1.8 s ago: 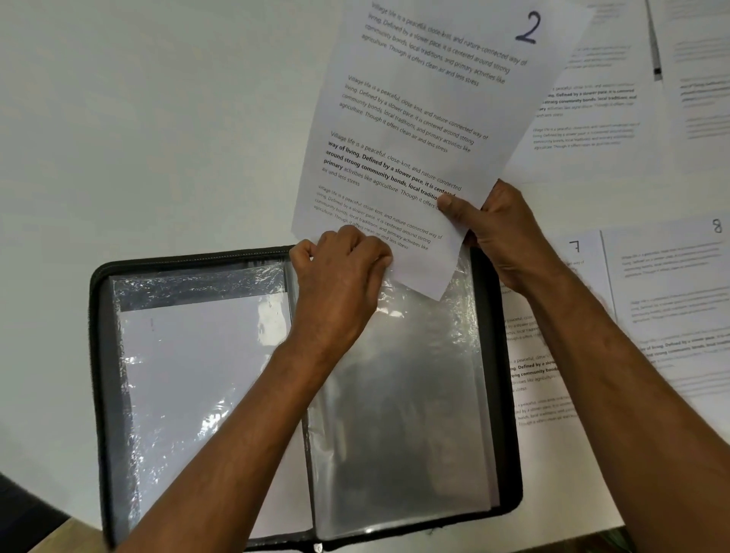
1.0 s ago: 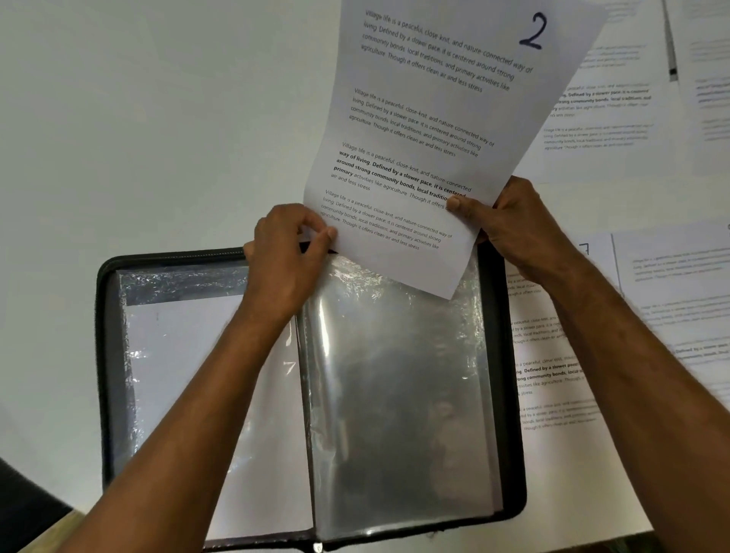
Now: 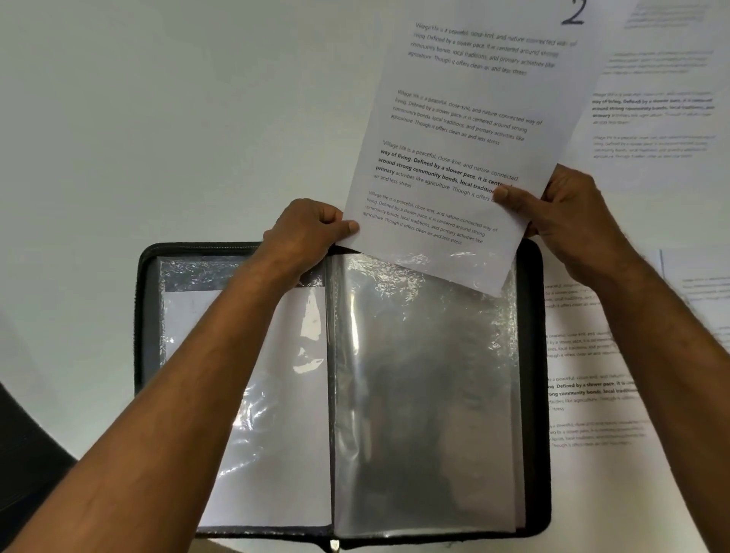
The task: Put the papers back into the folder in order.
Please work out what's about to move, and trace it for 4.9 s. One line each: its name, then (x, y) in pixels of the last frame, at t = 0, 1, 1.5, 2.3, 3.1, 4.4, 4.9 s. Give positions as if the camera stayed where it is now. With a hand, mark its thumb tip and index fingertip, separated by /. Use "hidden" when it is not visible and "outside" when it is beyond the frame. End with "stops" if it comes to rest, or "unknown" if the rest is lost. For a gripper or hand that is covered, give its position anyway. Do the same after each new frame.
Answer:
printed sheet numbered 2: (468, 131) (457, 135) (456, 138) (454, 132) (440, 149) (420, 243) (423, 263)
left hand: (357, 223)/(352, 240) (361, 237)/(332, 194) (389, 264)/(386, 256) (334, 250)/(338, 254) (325, 216)/(332, 199) (346, 201)/(343, 216) (347, 213)/(344, 221)
right hand: (501, 188)/(501, 162) (493, 194)/(488, 170) (491, 193)/(485, 168) (489, 190)/(482, 167) (484, 197)/(474, 173) (466, 222)/(454, 215) (468, 199)/(460, 203)

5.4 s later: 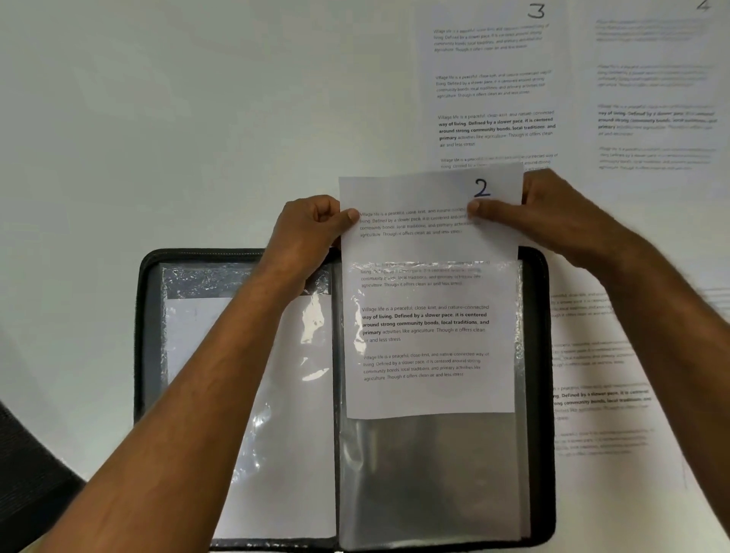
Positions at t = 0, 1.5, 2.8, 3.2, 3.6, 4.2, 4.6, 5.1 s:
printed sheet numbered 2: (430, 296) (431, 361) (425, 419) (425, 419) (426, 422) (285, 456) (253, 417) (264, 406)
clear plastic sleeve: (431, 402) (431, 402) (429, 400) (427, 400) (427, 399) (291, 432) (255, 398) (259, 391)
left hand: (355, 213)/(341, 234) (360, 245)/(369, 242) (374, 265)/(375, 261) (373, 277)/(372, 255) (366, 354)/(355, 314) (247, 339)/(287, 350) (144, 354)/(176, 352) (232, 387)/(184, 350)
right hand: (473, 204)/(467, 203) (445, 245)/(429, 241) (445, 263)/(455, 281) (477, 304)/(520, 248) (472, 403)/(470, 370) (284, 459)/(259, 459) (221, 453)/(213, 423) (326, 403)/(304, 374)

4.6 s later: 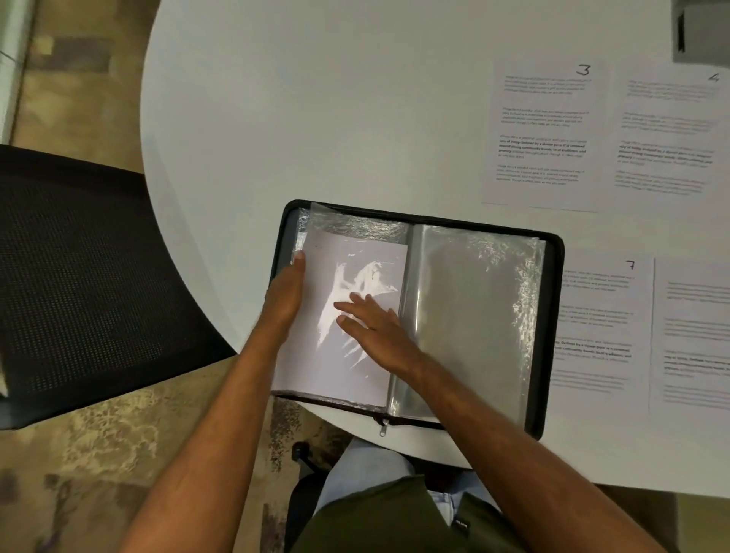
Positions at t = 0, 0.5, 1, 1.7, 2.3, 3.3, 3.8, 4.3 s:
printed sheet numbered 2: (342, 319) (342, 322) (327, 313) stops
printed sheet numbered 3: (544, 132) (544, 132) (544, 132) (552, 128) (558, 117) (540, 226) (531, 269) (621, 206)
clear plastic sleeve: (344, 308) (340, 311) (327, 300) stops
left hand: (303, 252)/(305, 264) (336, 293)/(311, 264) (478, 209)/(463, 177) (524, 158)/(487, 131) (540, 135)/(506, 116) (482, 231)/(484, 220) (436, 263)/(440, 242) (434, 259)/(443, 260)
right hand: (341, 315)/(331, 304) (402, 304)/(391, 284) (573, 226)/(582, 203) (551, 168)/(587, 145) (567, 163)/(588, 141) (567, 237)/(570, 230) (557, 280)/(563, 272) (609, 246)/(613, 241)

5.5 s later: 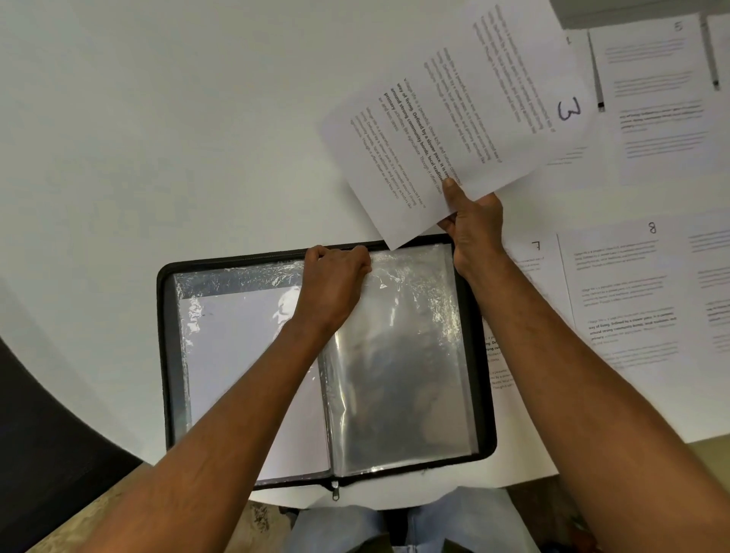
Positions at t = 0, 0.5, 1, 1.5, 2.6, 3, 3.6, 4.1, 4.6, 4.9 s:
printed sheet numbered 3: (456, 114) (403, 139) (391, 168) (393, 178) (378, 216) (378, 237) (380, 269) (382, 288) (385, 309) (386, 319)
left hand: (360, 263)/(361, 270) (362, 255)/(360, 266) (363, 251)/(363, 256) (330, 245)/(322, 261) (319, 222)/(322, 228) (323, 232)/(317, 241) (319, 225)/(314, 235) (319, 229)/(320, 232) (323, 239)/(311, 246) (322, 242)/(324, 236)
right hand: (441, 185)/(450, 176) (418, 202)/(420, 189) (421, 212)/(418, 195) (423, 214)/(418, 197) (416, 232)/(406, 219) (411, 209)/(408, 199) (410, 237)/(406, 226) (409, 217)/(411, 219) (399, 225)/(392, 221) (393, 233)/(385, 231)

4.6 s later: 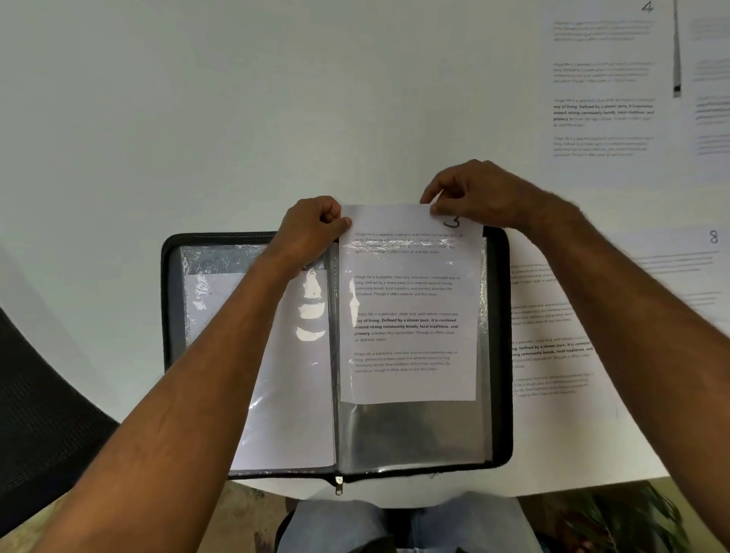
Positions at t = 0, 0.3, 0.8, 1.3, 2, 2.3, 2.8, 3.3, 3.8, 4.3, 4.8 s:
printed sheet numbered 3: (409, 304) (409, 315) (409, 341) (406, 367) (408, 381) (407, 383) (393, 395) (258, 396) (262, 373) (266, 362) (250, 346)
clear plastic sleeve: (411, 355) (411, 355) (408, 353) (408, 354) (410, 359) (409, 358) (396, 368) (262, 372) (262, 358) (265, 349) (250, 334)
left hand: (346, 221)/(333, 228) (344, 224)/(347, 217) (360, 245)/(359, 242) (361, 246)/(360, 243) (362, 284)/(355, 236) (363, 366)/(352, 307) (348, 395)/(344, 375) (204, 359)/(255, 359) (200, 393)/(198, 388) (260, 413)/(234, 373) (415, 348)/(401, 305)
right hand: (433, 211)/(425, 206) (425, 221)/(417, 218) (421, 249)/(409, 248) (418, 266)/(405, 270) (431, 268)/(441, 241) (442, 328)/(464, 289) (414, 393)/(405, 384) (246, 424)/(241, 410) (244, 422)/(239, 401) (316, 398)/(303, 379) (478, 348)/(469, 319)

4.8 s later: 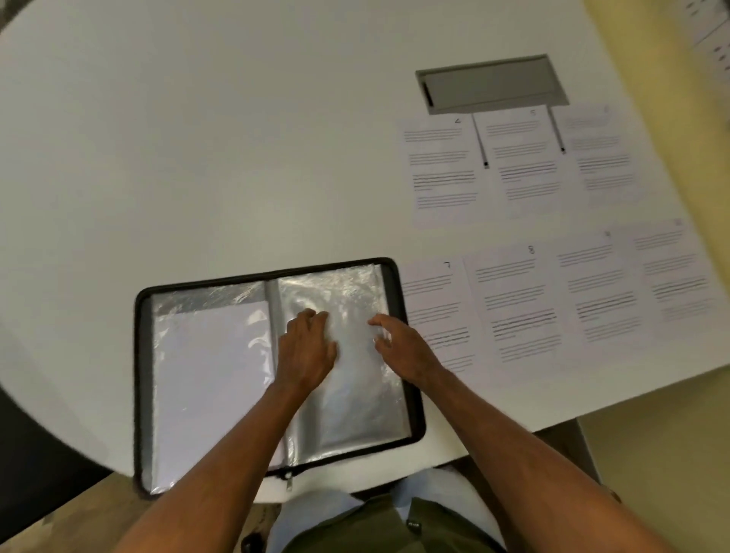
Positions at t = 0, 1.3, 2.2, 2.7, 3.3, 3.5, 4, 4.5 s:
printed sheet numbered 4: (440, 169) (446, 162) (428, 186) (391, 266) (348, 331) (342, 336) (368, 322) (397, 291)
left hand: (336, 344)/(325, 316) (441, 202)/(415, 186) (417, 203)/(414, 198) (364, 282)/(364, 274) (310, 343)/(313, 347) (305, 349)/(309, 350) (304, 315)/(305, 304) (303, 308)/(307, 298)
right hand: (380, 337)/(373, 318) (459, 202)/(486, 190) (461, 212)/(479, 201) (421, 253)/(418, 255) (377, 328)/(381, 323) (370, 337)/(373, 335) (394, 330)/(399, 320) (418, 305)/(424, 297)

